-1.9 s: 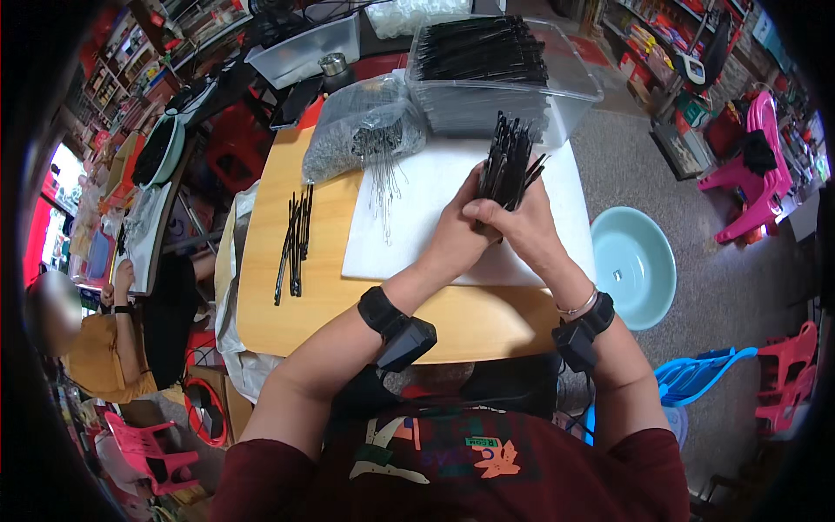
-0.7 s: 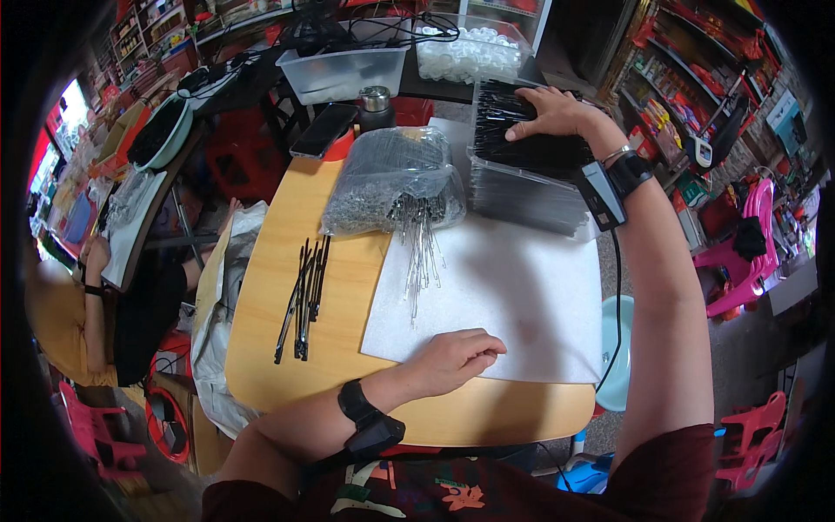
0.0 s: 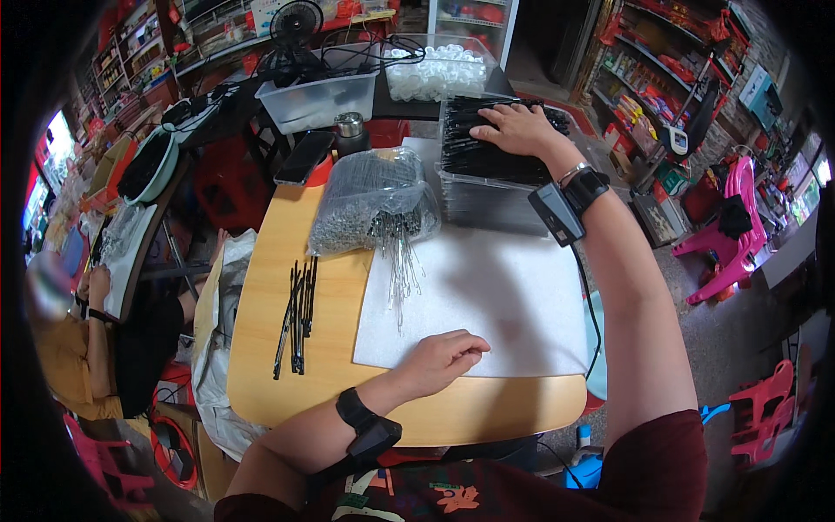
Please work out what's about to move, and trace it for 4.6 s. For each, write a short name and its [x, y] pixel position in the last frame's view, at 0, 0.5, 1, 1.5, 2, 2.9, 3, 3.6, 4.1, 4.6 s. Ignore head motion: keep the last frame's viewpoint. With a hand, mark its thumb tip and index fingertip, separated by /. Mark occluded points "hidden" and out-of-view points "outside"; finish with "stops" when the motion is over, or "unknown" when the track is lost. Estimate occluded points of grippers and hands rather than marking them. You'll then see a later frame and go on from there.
left hand: [477, 357]/[483, 349] [478, 356]/[483, 348] [474, 354]/[478, 344] [456, 431]/[458, 419] [405, 486]/[412, 489] [393, 488]/[405, 489] [394, 487]/[403, 487] [399, 482]/[408, 495] [402, 484]/[411, 495] [401, 483]/[415, 497]
right hand: [473, 133]/[486, 111] [479, 133]/[490, 109] [418, 256]/[420, 243] [474, 265]/[467, 269] [454, 277]/[449, 279] stops

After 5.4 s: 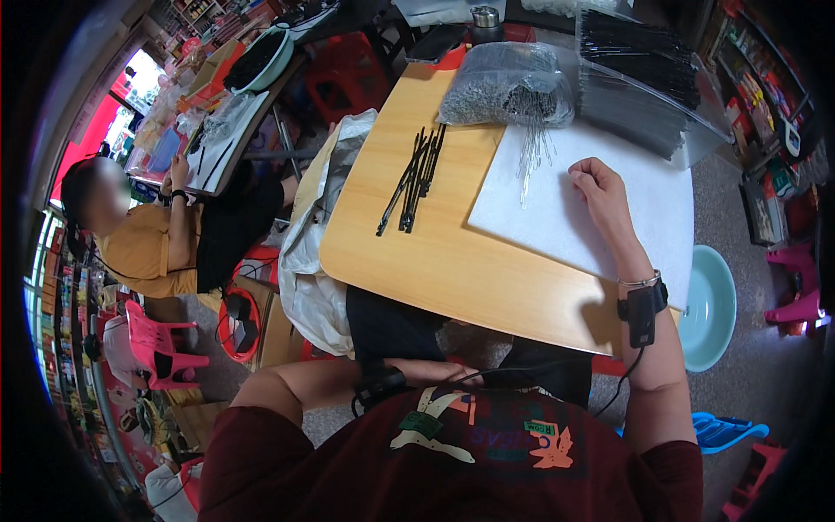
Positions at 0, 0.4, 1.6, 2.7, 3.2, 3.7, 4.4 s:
left hand: [475, 376]/[485, 391] [475, 383]/[485, 384] [478, 371]/[489, 380] [480, 368]/[492, 376] [479, 370]/[490, 381] [483, 373]/[492, 385] [492, 388]/[498, 384]

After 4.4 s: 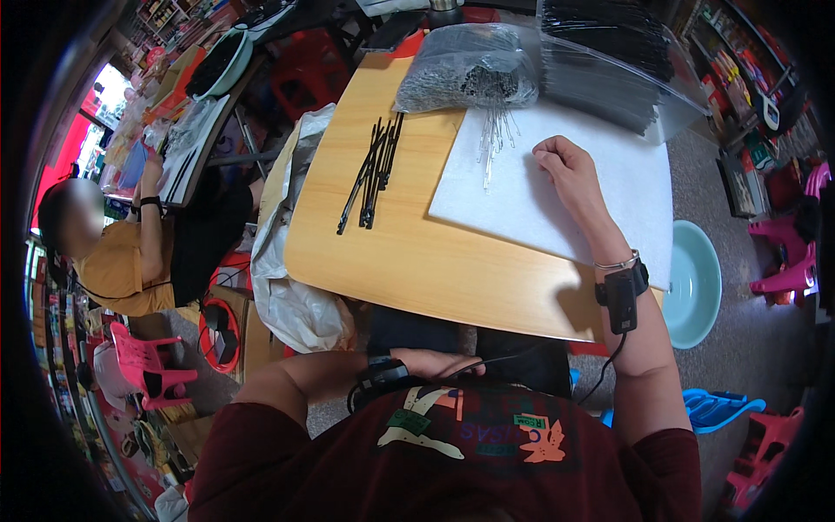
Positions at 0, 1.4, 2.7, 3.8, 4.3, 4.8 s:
left hand: [473, 380]/[480, 376] [459, 379]/[477, 373] [458, 377]/[475, 370] [442, 375]/[443, 380] [384, 329]/[391, 329] [297, 189]/[299, 192]

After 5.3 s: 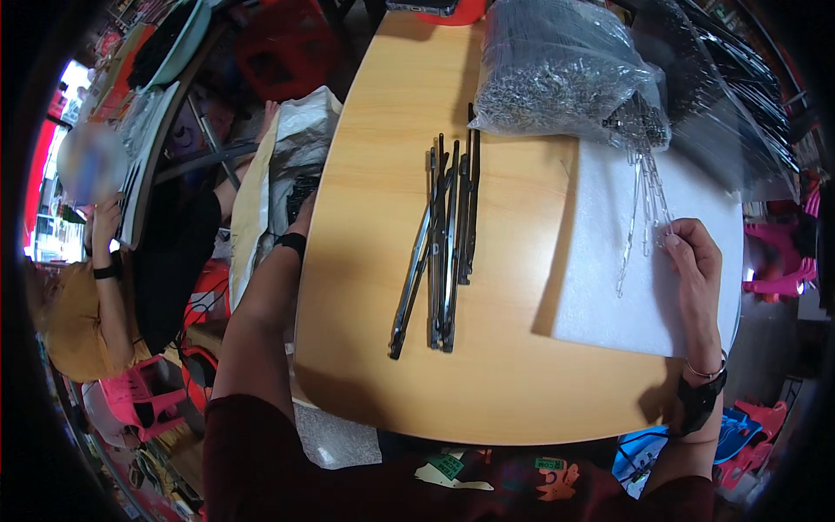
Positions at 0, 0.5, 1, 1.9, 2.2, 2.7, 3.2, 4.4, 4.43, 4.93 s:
large loose bunch of black rods: hidden hidden hidden hidden hidden hidden hidden [288, 196] [285, 194] [196, 170]
right hand: [675, 238]/[668, 235] [684, 242]/[675, 240] [682, 241]/[674, 239] [674, 239]/[667, 235] [672, 236]/[665, 232] [672, 235]/[665, 235] [674, 238]/[668, 234] [665, 228]/[657, 227] [665, 228]/[656, 227] [660, 218]/[652, 216]

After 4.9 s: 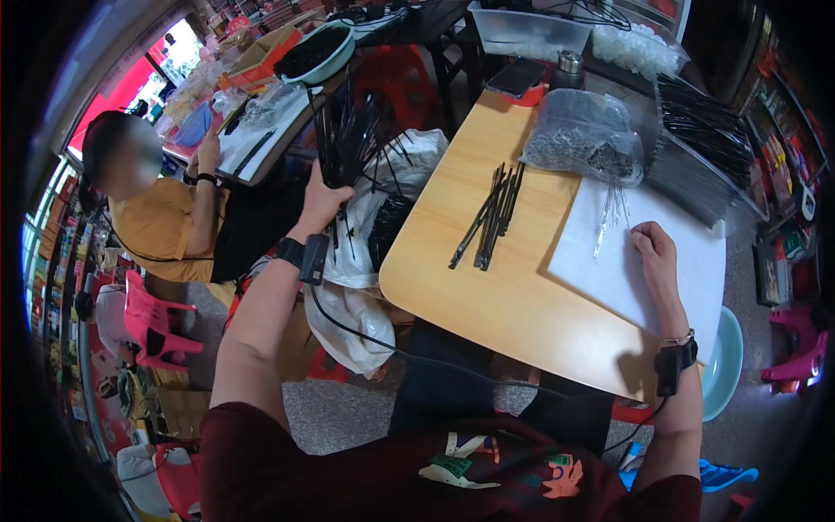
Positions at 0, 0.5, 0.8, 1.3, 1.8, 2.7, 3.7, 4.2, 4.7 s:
large loose bunch of black rods: [346, 146] [356, 38] [485, 90] [547, 177] [538, 193] [528, 187] [534, 195] [522, 193] [510, 205]
left hand: [349, 190]/[333, 157] [340, 101]/[328, 52] [450, 158]/[437, 91] [530, 245]/[505, 178] [514, 259]/[493, 195] [518, 235]/[507, 179] [514, 257]/[505, 186] [506, 262]/[509, 190] [408, 295]/[401, 285]
right hand: [639, 235]/[634, 236] [632, 232]/[629, 232] [629, 232]/[625, 230] [628, 234]/[622, 232] [630, 233]/[624, 233] [629, 235]/[625, 235] [636, 239]/[634, 234] [533, 270]/[514, 237] [540, 263]/[518, 231]

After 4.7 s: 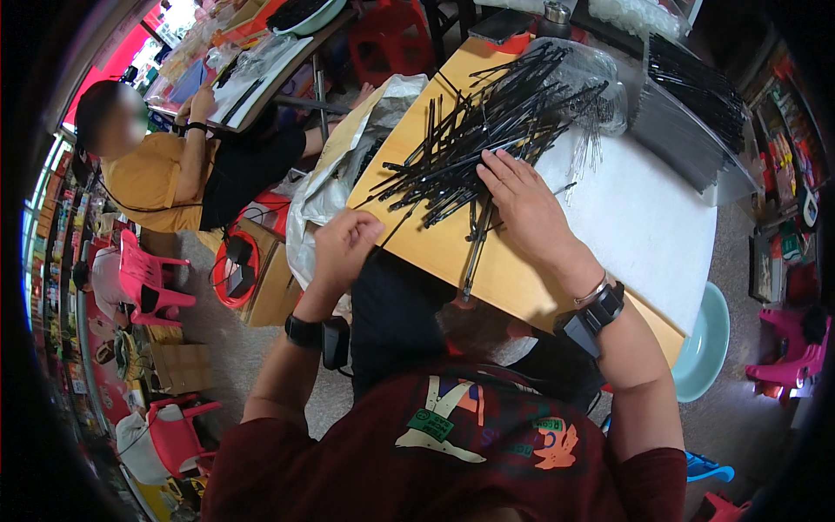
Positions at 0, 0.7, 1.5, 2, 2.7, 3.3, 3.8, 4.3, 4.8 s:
large loose bunch of black rods: [480, 141] [485, 138] [512, 134] [501, 140] [499, 140] [503, 141] [489, 145] [491, 146] [478, 144]
small handful of black rods: hidden hidden hidden [532, 74] [556, 28] hidden hidden hidden hidden
left hand: [374, 228]/[368, 218] [382, 214]/[375, 206] [513, 109]/[496, 76] [554, 78]/[545, 40] [580, 15]/[582, 6] [451, 250]/[461, 171] [447, 184]/[422, 142] [429, 156]/[406, 126] [456, 71]/[438, 67]
right hand: [510, 202]/[488, 167] [504, 203]/[499, 174] [496, 207]/[508, 163] [467, 235]/[471, 186] [469, 228]/[468, 185] [477, 224]/[476, 186] [485, 213]/[490, 188] [495, 205]/[499, 186] [499, 207]/[500, 193]

